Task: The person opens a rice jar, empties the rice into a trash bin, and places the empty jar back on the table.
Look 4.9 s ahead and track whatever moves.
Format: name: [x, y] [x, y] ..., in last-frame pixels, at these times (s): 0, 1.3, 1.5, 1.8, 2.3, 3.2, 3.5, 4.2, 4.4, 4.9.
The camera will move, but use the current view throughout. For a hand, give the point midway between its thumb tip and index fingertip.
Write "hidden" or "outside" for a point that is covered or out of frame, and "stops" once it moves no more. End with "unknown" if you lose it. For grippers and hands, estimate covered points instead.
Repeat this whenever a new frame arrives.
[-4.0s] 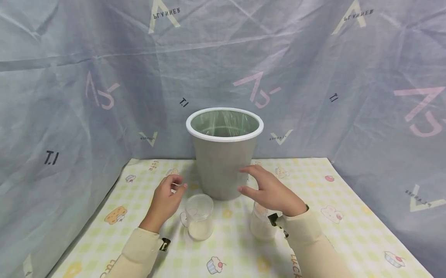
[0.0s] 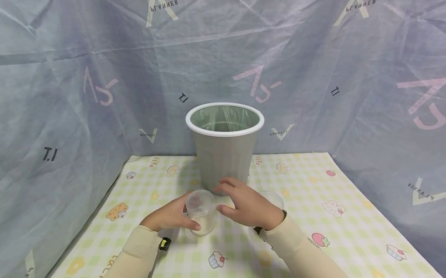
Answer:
clear plastic rice jar with handle: [201, 215] [203, 215] [203, 215] [204, 215] [204, 216] [211, 207] [210, 204] [216, 189] [216, 186] [215, 192]
clear plastic screw lid: [200, 202] [208, 199] [209, 199] [211, 201] [213, 203] [220, 191] [222, 189] [230, 175] [230, 172] [232, 177]
left hand: [203, 210] [204, 204] [204, 203] [205, 202] [208, 205] [207, 204] [210, 205] [219, 194] [219, 194] [215, 201]
right hand: [216, 201] [210, 199] [208, 201] [207, 201] [206, 203] [213, 192] [215, 188] [224, 173] stops

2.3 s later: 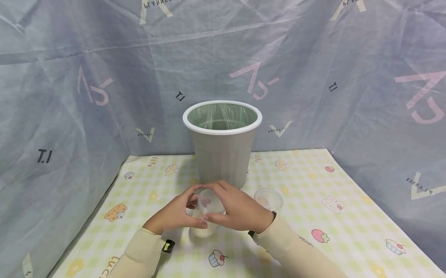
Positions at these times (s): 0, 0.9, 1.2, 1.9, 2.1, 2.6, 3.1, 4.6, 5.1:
clear plastic rice jar with handle: [203, 215] [210, 206] [209, 203] [215, 188] [215, 185] [213, 190] [215, 191] stops
clear plastic screw lid: [212, 202] [219, 190] [220, 187] [228, 173] [228, 170] [230, 175] [232, 176] [229, 179] [228, 179]
left hand: [207, 204] [206, 203] [209, 204] [218, 192] [217, 193] [214, 200] [214, 201] [211, 205] [211, 205]
right hand: [205, 202] [212, 191] [214, 187] [222, 172] [222, 168] [221, 170] [226, 170] [226, 177] [226, 176]

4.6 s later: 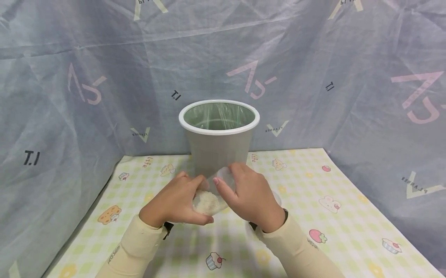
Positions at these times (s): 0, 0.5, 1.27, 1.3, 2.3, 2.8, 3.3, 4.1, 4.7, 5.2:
clear plastic rice jar with handle: [213, 196] [212, 196] [210, 195] [210, 195] [210, 198] [209, 198] [207, 201] [207, 204] [208, 201] [208, 199]
left hand: [209, 206] [208, 207] [208, 207] [208, 207] [209, 210] [207, 213] [206, 216] [205, 218] [205, 214] [204, 210]

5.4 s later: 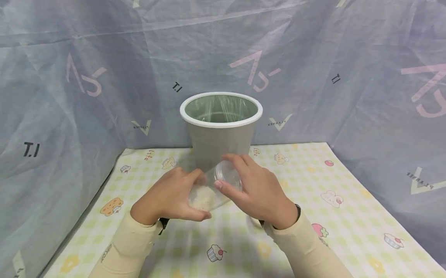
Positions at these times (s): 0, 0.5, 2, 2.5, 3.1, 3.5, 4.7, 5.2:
clear plastic rice jar with handle: [210, 192] [211, 188] [213, 192] [213, 193] [212, 194] [213, 195] [213, 199] [213, 201]
clear plastic screw lid: [229, 176] [231, 172] [231, 175] [231, 176] [231, 177] [231, 178] [231, 182] [231, 185]
left hand: [206, 201] [206, 197] [208, 201] [208, 203] [209, 204] [209, 206] [211, 210] [212, 213]
right hand: [221, 170] [224, 165] [223, 172] [222, 172] [221, 173] [222, 174] [221, 178] [221, 181]

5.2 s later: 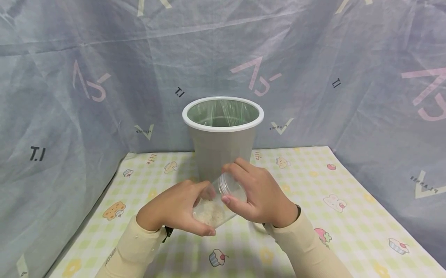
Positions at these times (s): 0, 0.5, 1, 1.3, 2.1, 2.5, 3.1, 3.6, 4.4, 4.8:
clear plastic screw lid: [233, 188] [233, 192] [233, 197] [234, 198] [233, 185] [233, 181] [233, 181] [234, 181] [235, 186] [236, 192]
left hand: [214, 217] [215, 220] [213, 224] [213, 225] [212, 213] [213, 209] [212, 207] [213, 209] [214, 215] [214, 219]
right hand: [223, 184] [223, 187] [224, 193] [224, 194] [221, 180] [222, 173] [222, 176] [223, 177] [223, 183] [224, 186]

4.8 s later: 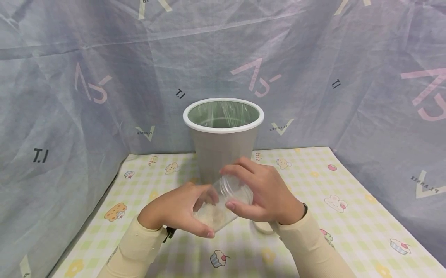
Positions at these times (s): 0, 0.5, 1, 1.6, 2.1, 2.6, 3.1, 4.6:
clear plastic rice jar with handle: [216, 207] [216, 208] [217, 199] [217, 195] stops
clear plastic screw lid: [237, 192] [237, 194] [237, 184] [236, 178] [236, 179] stops
left hand: [215, 220] [214, 218] [215, 212] [212, 205] stops
right hand: [225, 186] [223, 189] [226, 176] [227, 171] [227, 173] [225, 175] stops

